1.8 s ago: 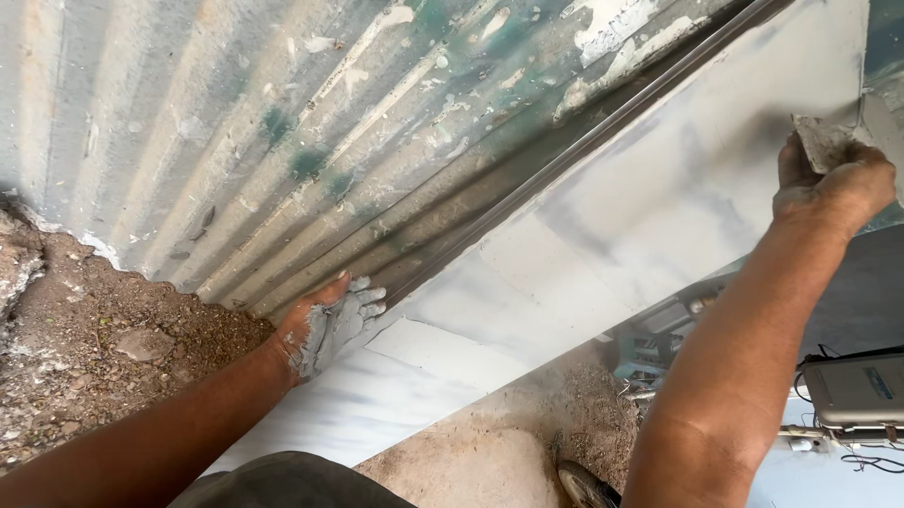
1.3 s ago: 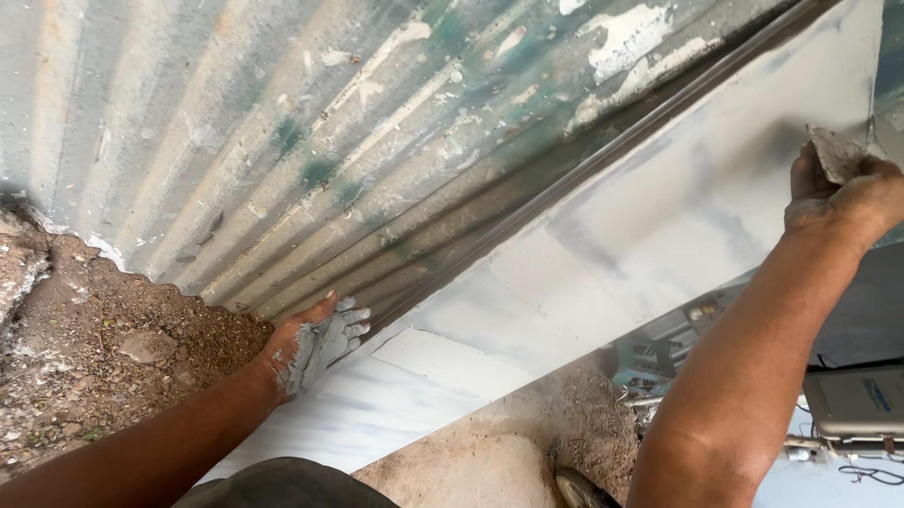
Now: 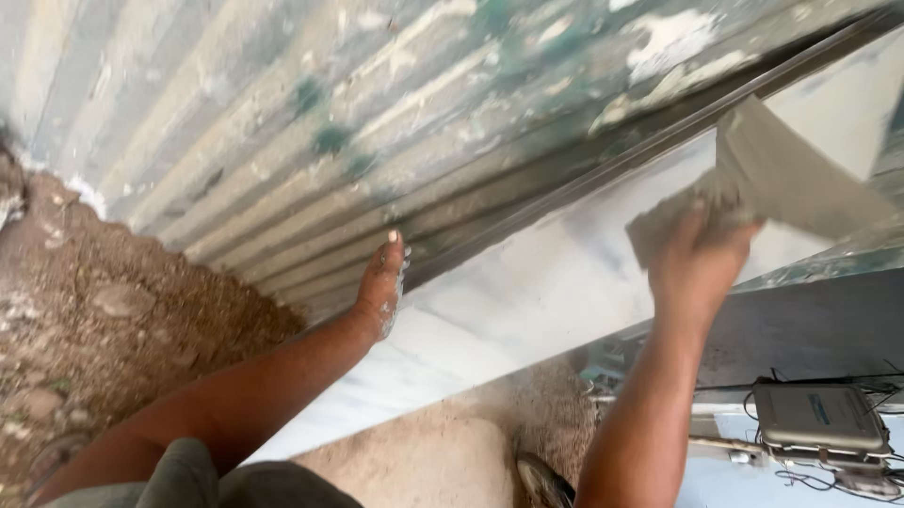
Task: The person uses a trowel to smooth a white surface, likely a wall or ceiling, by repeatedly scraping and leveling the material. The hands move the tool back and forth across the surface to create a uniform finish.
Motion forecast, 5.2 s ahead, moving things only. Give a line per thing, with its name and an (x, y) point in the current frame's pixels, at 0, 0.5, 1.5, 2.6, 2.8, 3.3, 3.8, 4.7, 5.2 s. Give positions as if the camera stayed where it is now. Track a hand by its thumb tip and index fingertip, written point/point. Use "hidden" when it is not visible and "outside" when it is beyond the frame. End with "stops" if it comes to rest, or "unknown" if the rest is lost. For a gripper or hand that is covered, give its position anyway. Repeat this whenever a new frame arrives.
wide metal putty trowel: (770, 181) (406, 365) (536, 434) (456, 296) (501, 325) (526, 358) (461, 485) (440, 302) (497, 430)
left hand: (394, 240)/(398, 243) (337, 264)/(311, 253) (427, 328)/(455, 330) (346, 410)/(363, 423) (345, 413)/(356, 427) (417, 380)/(417, 375) (456, 371)/(437, 354) (337, 307)/(388, 295) (454, 404)/(456, 385)
right hand: (701, 213)/(748, 209) (390, 398)/(381, 398) (533, 443)/(541, 399) (472, 344)/(461, 315) (507, 363)/(499, 336) (520, 398)/(531, 364) outside/(442, 498) (447, 354)/(436, 324) (492, 466)/(477, 431)

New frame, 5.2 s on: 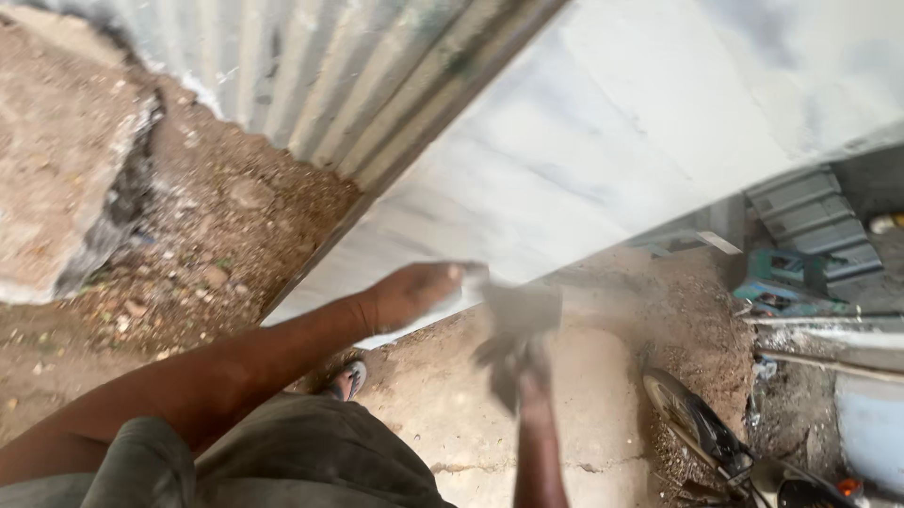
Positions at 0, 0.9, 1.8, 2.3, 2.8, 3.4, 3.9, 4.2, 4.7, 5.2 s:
wide metal putty trowel: (520, 313) outside (873, 135) (537, 304) (530, 49) (654, 160) (683, 243) (521, 345) (538, 268) (527, 327)
left hand: (457, 272)/(478, 266) (373, 268)/(372, 302) (516, 262)/(528, 269) (549, 195)/(608, 210) (326, 149)/(393, 162) (445, 274)/(461, 302) (514, 239)/(531, 239) (555, 270)/(564, 280) (505, 217)/(570, 234) (533, 239)/(559, 228)
right hand: (509, 349)/(498, 314) (843, 45)/outside (881, 169)/(865, 143) (531, 334)/(544, 305) (548, 131)/(534, 78) (656, 220)/(652, 178) (660, 289)/(687, 255) (555, 364)/(520, 346) (525, 306)/(561, 267) (500, 351)/(504, 331)

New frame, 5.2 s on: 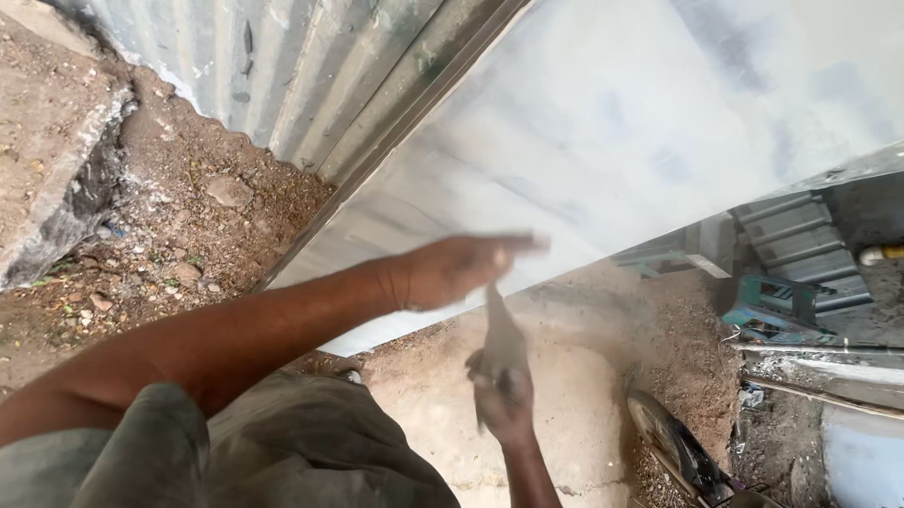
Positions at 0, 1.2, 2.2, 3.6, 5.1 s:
wide metal putty trowel: (501, 343) (591, 224) (461, 260) outside (446, 321)
left hand: (502, 252)/(534, 240) (371, 290)/(371, 325) outside (484, 262)/(501, 278) (455, 159)/(534, 171)
right hand: (473, 368)/(477, 347) (601, 257)/(591, 240) (505, 282)/(475, 262) outside (462, 364)/(462, 333)

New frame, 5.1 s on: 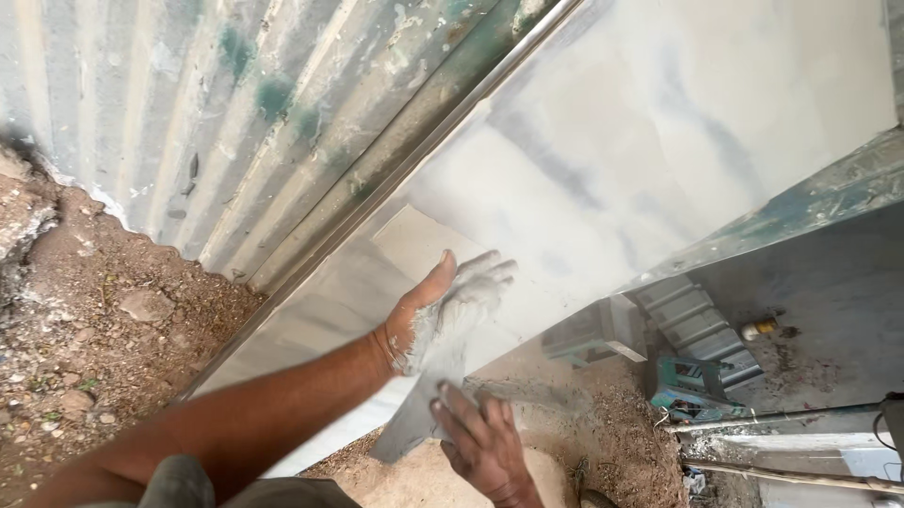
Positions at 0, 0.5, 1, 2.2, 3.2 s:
wide metal putty trowel: (424, 398) (443, 422) (609, 120) (403, 370) (560, 322)
left hand: (438, 254)/(501, 263) (485, 346)/(492, 340) (420, 382)/(413, 403) (380, 286)/(359, 266) (363, 422)/(319, 444)
right hand: (438, 442)/(440, 409) (467, 456)/(464, 405) (608, 187)/(593, 142) (424, 395)/(409, 378) (561, 362)/(557, 331)

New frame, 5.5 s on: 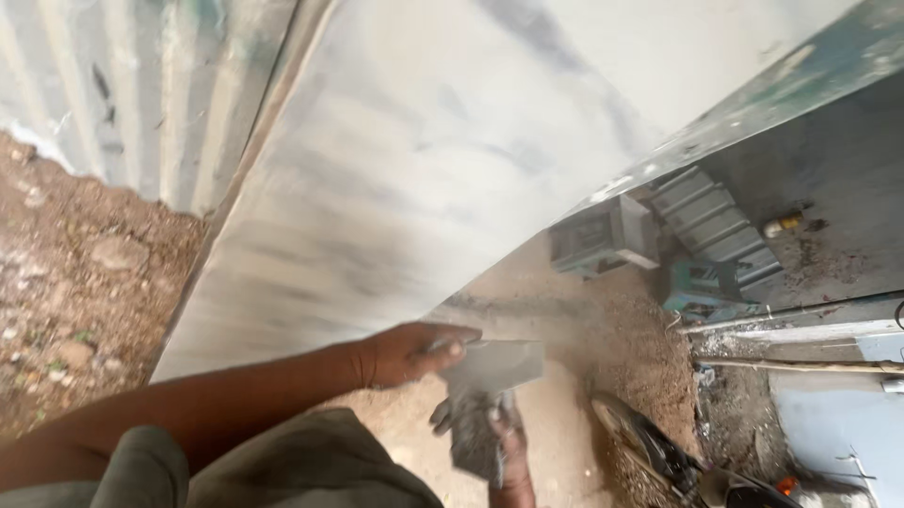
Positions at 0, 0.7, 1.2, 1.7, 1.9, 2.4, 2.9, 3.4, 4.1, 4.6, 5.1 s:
wide metal putty trowel: (487, 374) (600, 117) outside (842, 52) (844, 70) (498, 255) (512, 13) (607, 39) (676, 204) (434, 372) (475, 278)
left hand: (460, 343)/(475, 332) (290, 286)/(304, 319) (299, 304)/(313, 352) (367, 305)/(377, 350) (418, 284)/(436, 318) (464, 179)/(539, 189) (220, 113)/(337, 126) (424, 299)/(448, 325) (434, 283)/(457, 292) (471, 282)/(483, 287) (441, 222)/(508, 243)
right hand: (507, 397)/(481, 367) (598, 170)/(599, 119) outside (827, 124)/(831, 70) (813, 135)/(825, 86) (489, 304)/(511, 250) (511, 98)/(506, 56) (617, 127)/(604, 70) (673, 255)/(682, 218) (476, 388)/(438, 373) (465, 316)/(489, 273)

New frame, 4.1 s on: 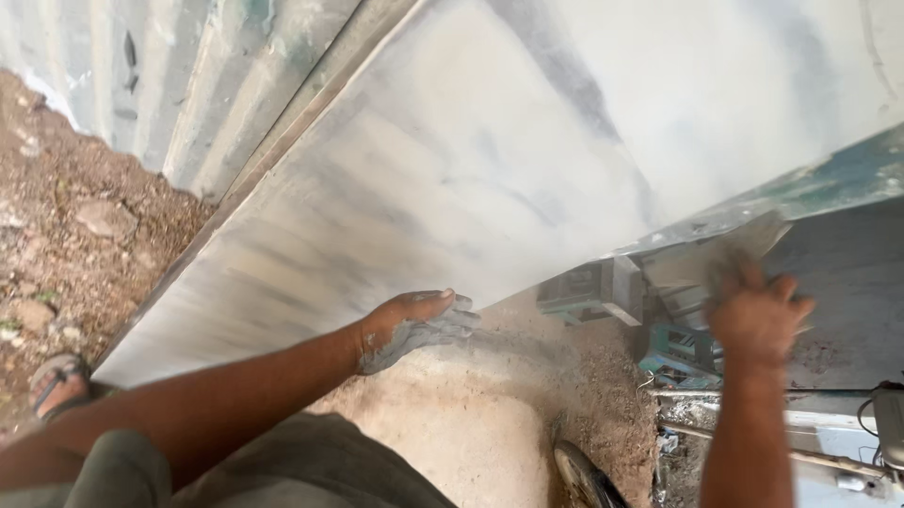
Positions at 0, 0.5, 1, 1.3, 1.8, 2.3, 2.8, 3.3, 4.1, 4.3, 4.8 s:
wide metal putty trowel: (713, 257) (432, 393) (499, 305) (397, 340) (427, 386) (512, 83) (630, 246) (484, 312) (524, 78) (499, 58) (628, 235)
left hand: (450, 300)/(470, 310) (488, 304)/(496, 308) (472, 238)/(541, 274) (430, 172)/(508, 184) (413, 277)/(423, 301) (402, 321)/(395, 366) (414, 295)/(425, 322) (484, 255)/(528, 287) (404, 307)/(427, 344) (428, 336)/(438, 364) (439, 336)/(445, 362)
right hand: (701, 309)/(718, 273) (475, 418)/(437, 393) (481, 343)/(519, 304) (417, 380)/(418, 342) (470, 422)/(474, 367) (523, 169)/(505, 119) (621, 269)/(620, 253) (479, 345)/(504, 307) (520, 165)/(507, 108) (510, 175)/(497, 118) (636, 295)/(623, 252)

